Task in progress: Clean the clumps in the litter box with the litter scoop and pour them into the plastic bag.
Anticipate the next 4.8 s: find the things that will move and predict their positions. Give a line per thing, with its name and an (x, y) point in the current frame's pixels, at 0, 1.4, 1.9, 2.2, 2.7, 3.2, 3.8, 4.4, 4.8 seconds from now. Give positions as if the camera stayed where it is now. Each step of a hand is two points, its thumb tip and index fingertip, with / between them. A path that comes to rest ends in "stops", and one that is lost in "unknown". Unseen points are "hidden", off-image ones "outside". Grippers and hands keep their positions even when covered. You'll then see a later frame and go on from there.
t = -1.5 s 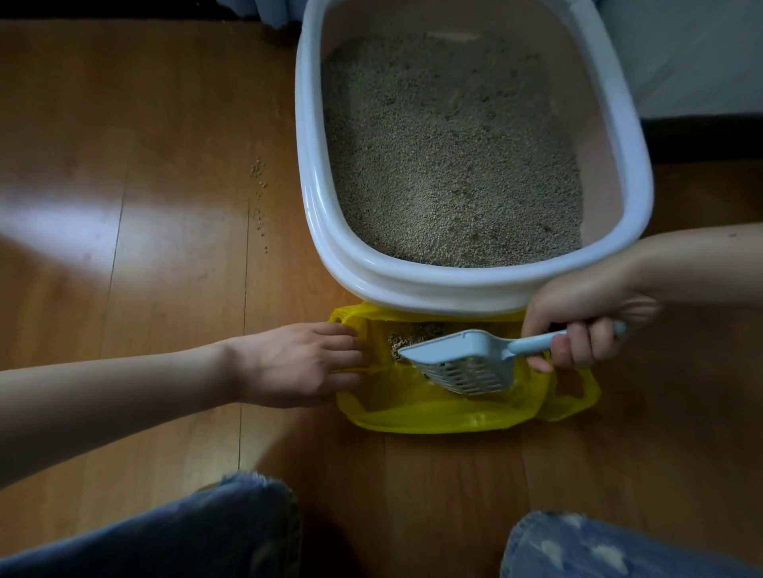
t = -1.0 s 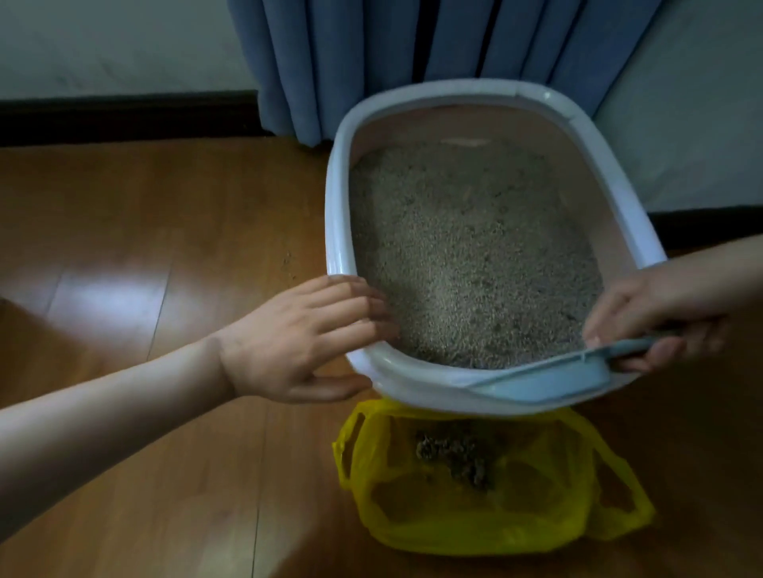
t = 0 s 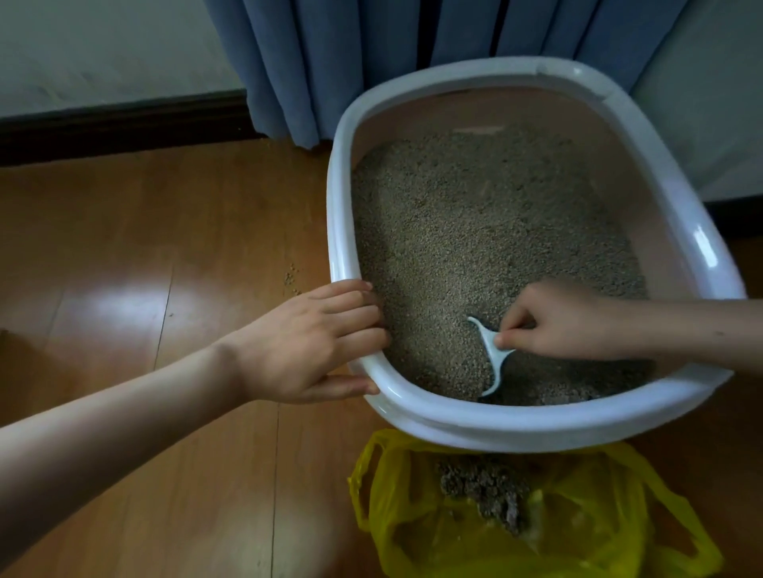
light blue slotted litter scoop: (491, 354) (515, 241) (482, 363) (462, 357) (469, 313) (555, 345) (482, 354) (502, 318) (513, 343)
left hand: (385, 373)/(382, 334) (385, 368)/(367, 328) (384, 371)/(364, 328) (381, 372)/(369, 321) (380, 370)/(372, 320) (382, 370)/(371, 324) (382, 374)/(369, 327) (382, 376)/(369, 331) (384, 379)/(369, 335)
right hand: (485, 340)/(502, 354) (642, 246)/(631, 272) (498, 357)/(525, 377) (484, 356)/(504, 383) (517, 302)/(540, 330) (561, 315)/(596, 312) (486, 344)/(493, 360) (546, 311)/(561, 341) (558, 325)/(575, 350)

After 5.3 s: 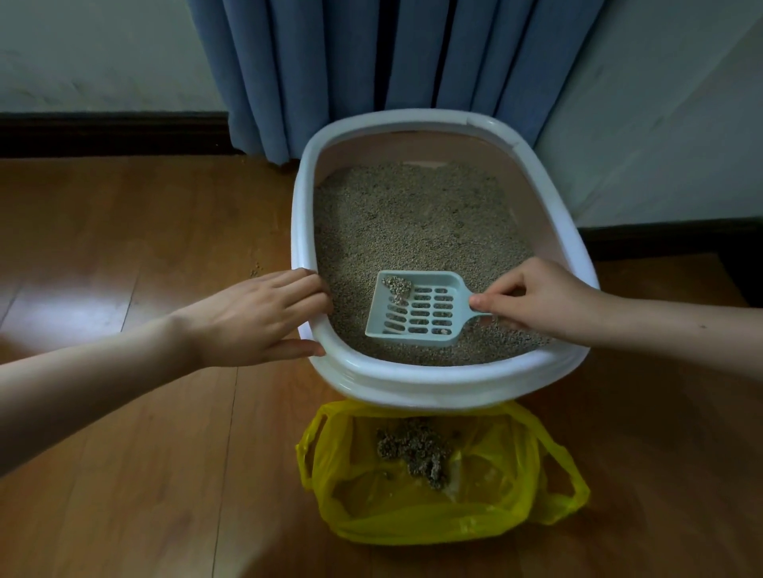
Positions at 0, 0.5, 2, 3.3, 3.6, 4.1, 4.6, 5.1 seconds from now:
light blue slotted litter scoop: (427, 306) (424, 458) (428, 458) (410, 200) (383, 209) (374, 229) (405, 231) (432, 261)
small gray litter clump: (397, 287) (375, 442) hidden hidden hidden hidden hidden hidden
left hand: (330, 341)/(321, 312) (335, 362)/(335, 331) (334, 351)/(330, 327) (327, 245)/(312, 207) (331, 284)/(326, 254) (331, 287)/(328, 277) (330, 286)/(329, 301) (365, 346)/(341, 347)
right hand: (466, 298)/(477, 319) (461, 416)/(479, 426) (479, 462)/(498, 489) (420, 177)/(426, 182) (382, 199)/(401, 205) (373, 227)/(382, 241) (433, 220)/(434, 236) (467, 252)/(475, 274)

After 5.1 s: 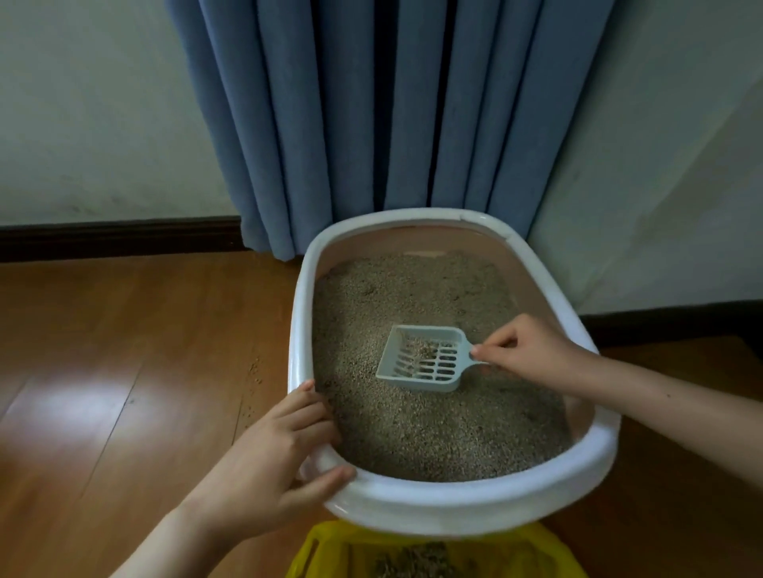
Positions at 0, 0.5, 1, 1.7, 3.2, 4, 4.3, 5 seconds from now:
light blue slotted litter scoop: (432, 356) (423, 303) (373, 292) (387, 323) outside outside outside (423, 341)
large gray litter clump: hidden hidden hidden (373, 310) outside outside stops
left hand: (359, 460)/(333, 459) (367, 493)/(330, 467) (366, 488)/(336, 459) (367, 491)/(343, 453) (359, 496)/(348, 444) (359, 496)/(348, 446) (358, 499)/(349, 446) (321, 428)/(315, 395)
right hand: (466, 346)/(477, 370) (452, 295)/(472, 318) (383, 287)/(391, 296) (418, 318)/(424, 337) (503, 572)/outside outside outside (459, 333)/(473, 333)

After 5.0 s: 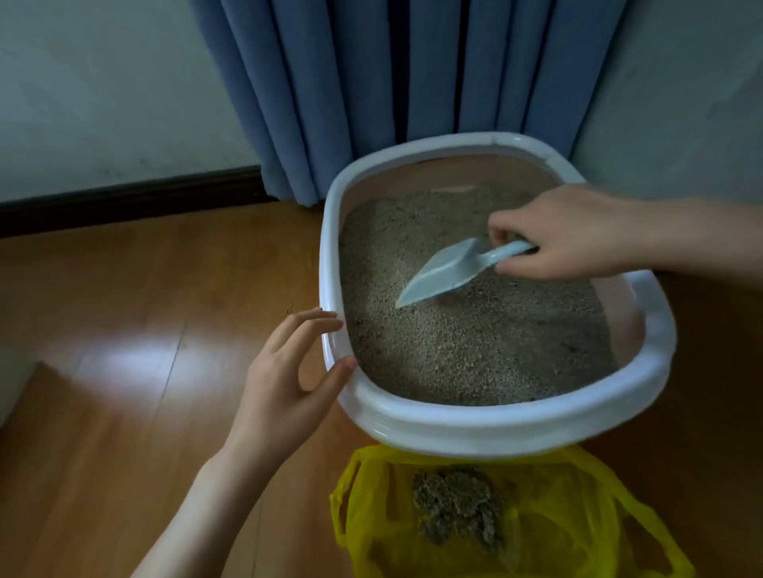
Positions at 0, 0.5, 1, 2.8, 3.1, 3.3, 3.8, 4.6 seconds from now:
light blue slotted litter scoop: (452, 268) (372, 301) (456, 263) (389, 264) (421, 275) (460, 238) (542, 217) (497, 283)
left hand: (352, 355)/(345, 326) (395, 400)/(374, 363) (409, 401)/(384, 373) (405, 406)/(379, 385) (407, 409)/(381, 387) (401, 400)/(382, 386) (414, 335)/(397, 327) (390, 336)/(390, 345)
right hand: (491, 257)/(506, 257) (387, 291)/(413, 277) (469, 248)/(485, 231) (408, 227)/(416, 206) (438, 248)/(453, 237) (475, 218)/(490, 213) (582, 208)/(587, 233) (522, 287)/(517, 304)

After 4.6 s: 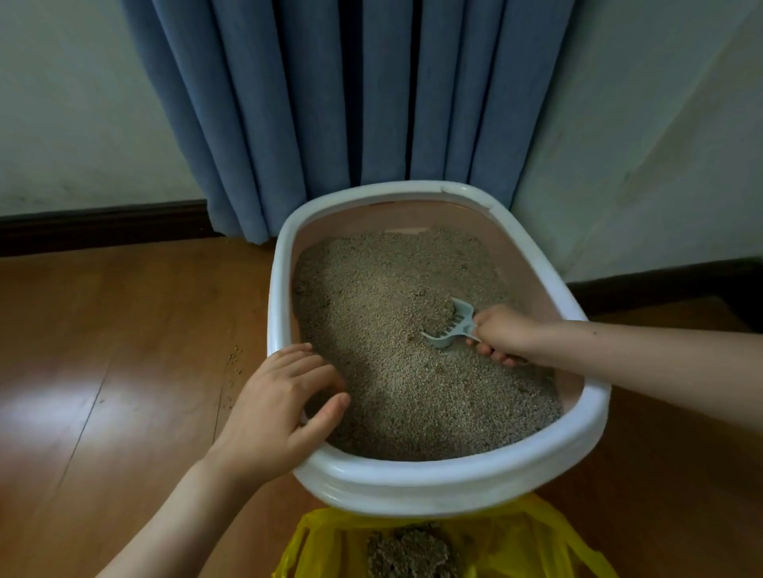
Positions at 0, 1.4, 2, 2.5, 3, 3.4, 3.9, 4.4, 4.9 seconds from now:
light blue slotted litter scoop: (451, 325) (424, 335) (418, 345) (440, 349) (431, 369) (416, 396) outside (452, 548) (449, 539)
small gray litter clump: hidden hidden (407, 337) (433, 336) (420, 355) (396, 376) (428, 557) outside hidden
left hand: (344, 389)/(343, 397) (328, 396)/(330, 418) (329, 397)/(331, 420) (339, 405)/(334, 427) (355, 467)/(335, 458) (360, 477)/(338, 449) (361, 476)/(338, 444) stops
right hand: (474, 330)/(470, 346) (448, 336)/(446, 355) (462, 352)/(457, 375) (487, 359)/(483, 385) (476, 372)/(478, 402) (478, 410)/(489, 438) (520, 576)/outside outside/(528, 547) (565, 548)/(520, 526)

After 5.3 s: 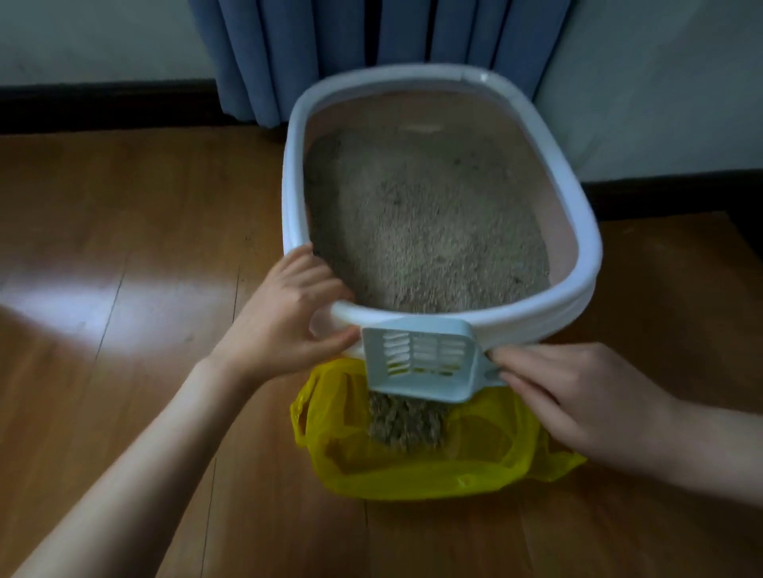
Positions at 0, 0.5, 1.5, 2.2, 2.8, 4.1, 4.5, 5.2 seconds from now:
light blue slotted litter scoop: (427, 359) (493, 179) (437, 135) (352, 156) (340, 161) (489, 212) (458, 240) (381, 251)
left hand: (367, 321)/(347, 312) (368, 263)/(362, 264) (367, 258)/(357, 252) (348, 253)/(335, 275) (346, 256)/(329, 282) (343, 250)/(338, 279) (341, 250)/(336, 279) (339, 248)/(328, 279)
right hand: (504, 380)/(488, 371) (521, 185)/(523, 199) (439, 156)/(438, 162) (371, 154)/(389, 151) (352, 150)/(372, 148) (512, 183)/(511, 175) (469, 223)/(467, 207) (406, 244)/(420, 248)

